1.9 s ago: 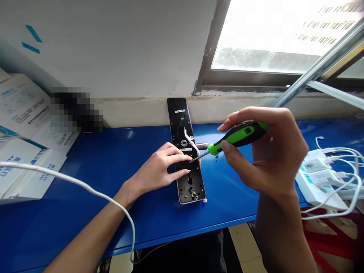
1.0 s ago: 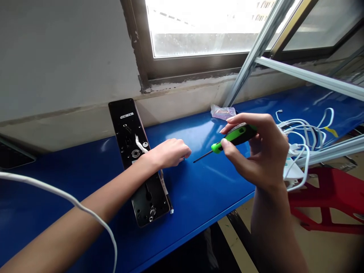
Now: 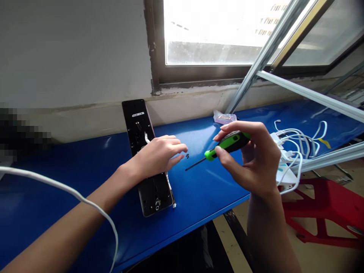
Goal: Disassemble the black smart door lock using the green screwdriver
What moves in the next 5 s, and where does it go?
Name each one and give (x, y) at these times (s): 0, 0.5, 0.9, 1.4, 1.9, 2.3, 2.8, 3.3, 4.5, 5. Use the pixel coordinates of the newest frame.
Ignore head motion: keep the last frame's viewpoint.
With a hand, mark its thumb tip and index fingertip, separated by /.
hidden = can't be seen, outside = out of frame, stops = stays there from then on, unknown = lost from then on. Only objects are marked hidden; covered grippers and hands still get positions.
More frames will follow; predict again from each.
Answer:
green and black screwdriver: (223, 146) (165, 202) (138, 239) (121, 254) (120, 253) (125, 259) (121, 258) (117, 252) (119, 241) (117, 241)
left hand: (183, 155)/(185, 155) (130, 194)/(149, 191) (130, 213)/(150, 210) (137, 222)/(148, 211) (145, 223)/(150, 195) (143, 223)/(150, 197) stops
right hand: (218, 151)/(224, 130) (165, 210)/(154, 194) (138, 242)/(120, 235) (118, 264)/(108, 261) (115, 264)/(96, 237) (133, 255)/(87, 245) (130, 249)/(83, 239) (123, 242)/(81, 234) (113, 242)/(93, 222) (106, 245)/(93, 231)

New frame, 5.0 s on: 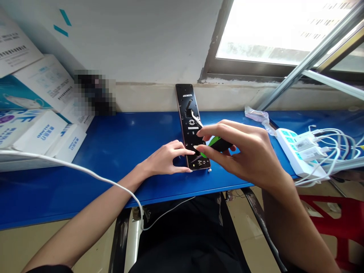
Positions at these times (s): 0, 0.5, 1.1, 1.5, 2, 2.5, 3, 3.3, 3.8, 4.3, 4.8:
green and black screwdriver: hidden hidden hidden hidden hidden hidden hidden hidden (337, 112) (322, 124) (340, 126)
small black screw: hidden hidden hidden hidden hidden hidden (195, 157) (190, 154) (203, 146) (212, 140) (220, 136)
left hand: (190, 171)/(195, 156) (190, 171)/(195, 156) (190, 171)/(195, 155) (190, 171)/(195, 155) (190, 171)/(195, 155) (190, 171)/(195, 155) (191, 163)/(194, 158) (189, 156)/(192, 154) (218, 134)/(218, 136) (216, 132)/(216, 137) (215, 134)/(219, 137)
right hand: (204, 148)/(198, 139) (204, 148)/(195, 135) (210, 149)/(198, 131) (209, 147)/(201, 134) (211, 149)/(200, 133) (214, 147)/(202, 131) (221, 143)/(211, 123) (233, 140)/(227, 119) (272, 129)/(280, 110) (277, 139)/(282, 125) (281, 140)/(285, 127)

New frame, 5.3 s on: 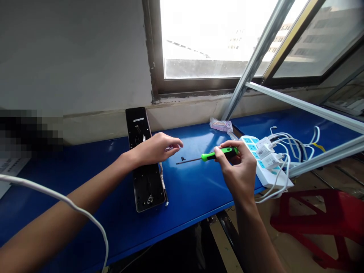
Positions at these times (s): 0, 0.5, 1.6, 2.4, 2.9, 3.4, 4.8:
green and black screwdriver: (215, 155) (169, 158) (167, 169) stops
black lock back plate: (145, 163) (145, 163) (145, 163) (145, 163) (145, 163) (145, 163) (121, 125)
white wrapped lock cable: (161, 173) (161, 173) (159, 170) (140, 143) (140, 143) (140, 143) (152, 116)
left hand: (178, 151)/(183, 150) (136, 152)/(128, 140) (133, 163)/(129, 144) (133, 163)/(129, 144) (133, 163)/(129, 144) (133, 163)/(129, 144) (140, 125)/(153, 118)
right hand: (216, 149)/(219, 148) (167, 160)/(174, 163) (152, 158)/(155, 156) (141, 153)/(139, 154) (140, 158)/(137, 154) (141, 154)/(138, 156) (147, 98)/(138, 96)

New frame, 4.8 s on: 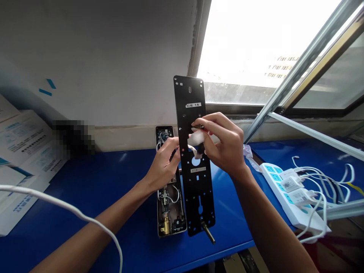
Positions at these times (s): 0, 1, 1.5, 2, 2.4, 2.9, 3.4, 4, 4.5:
black lock back plate: (195, 156) (231, 184) (227, 179) (223, 174) (207, 161) stops
white wrapped lock cable: (195, 141) (195, 189) (195, 189) (195, 189) (195, 189) (195, 189) (195, 189) (198, 168) (181, 165)
left hand: (183, 148)/(192, 141) (196, 175)/(193, 179) (210, 159)/(190, 163) (213, 170)/(194, 168) (209, 170)/(189, 172) (200, 156)/(189, 167) (155, 155)/(156, 151) (159, 144)/(157, 138) (160, 144)/(157, 140)
right hand: (199, 128)/(191, 126) (211, 160)/(210, 154) unknown

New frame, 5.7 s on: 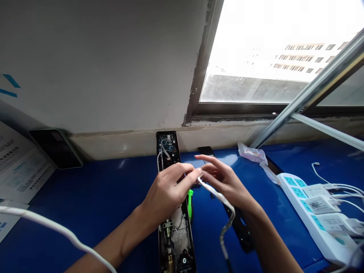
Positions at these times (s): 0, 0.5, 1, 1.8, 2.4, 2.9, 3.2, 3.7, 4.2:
white wrapped lock cable: (226, 205) (227, 164) (210, 169) (212, 176) (221, 191) stops
small metal cover plate: (172, 194) (172, 194) (172, 194) (172, 194) (172, 194) (172, 194) (173, 195) (208, 170) (199, 184)
left hand: (197, 176)/(202, 171) (208, 165)/(209, 154) (211, 186)/(205, 186) (208, 199)/(207, 195) (162, 186)/(166, 172) (159, 198)/(164, 183) (160, 198)/(164, 183) (159, 196)/(164, 182) (159, 198)/(167, 185)
right hand: (205, 172)/(194, 162) (228, 172)/(226, 179) (210, 177)/(209, 172) (212, 181)/(212, 178) (195, 175)/(189, 172) (176, 193)/(170, 183) (173, 191)/(169, 183) (208, 166)/(199, 156) (199, 180)/(196, 173)

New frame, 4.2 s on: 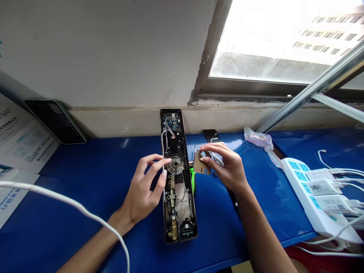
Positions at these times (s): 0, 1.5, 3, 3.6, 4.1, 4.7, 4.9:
left hand: (163, 173)/(171, 161) (176, 172)/(182, 152) (201, 181)/(193, 185) (168, 165)/(174, 155) (150, 165)/(155, 151) (149, 168)/(153, 155) (150, 169)/(153, 155)
right hand: (203, 158)/(201, 150) (196, 161)/(195, 154) (203, 157)/(201, 149) (187, 170)/(189, 163) (179, 172)/(183, 171) (158, 169)/(154, 164) (159, 168)/(154, 165)

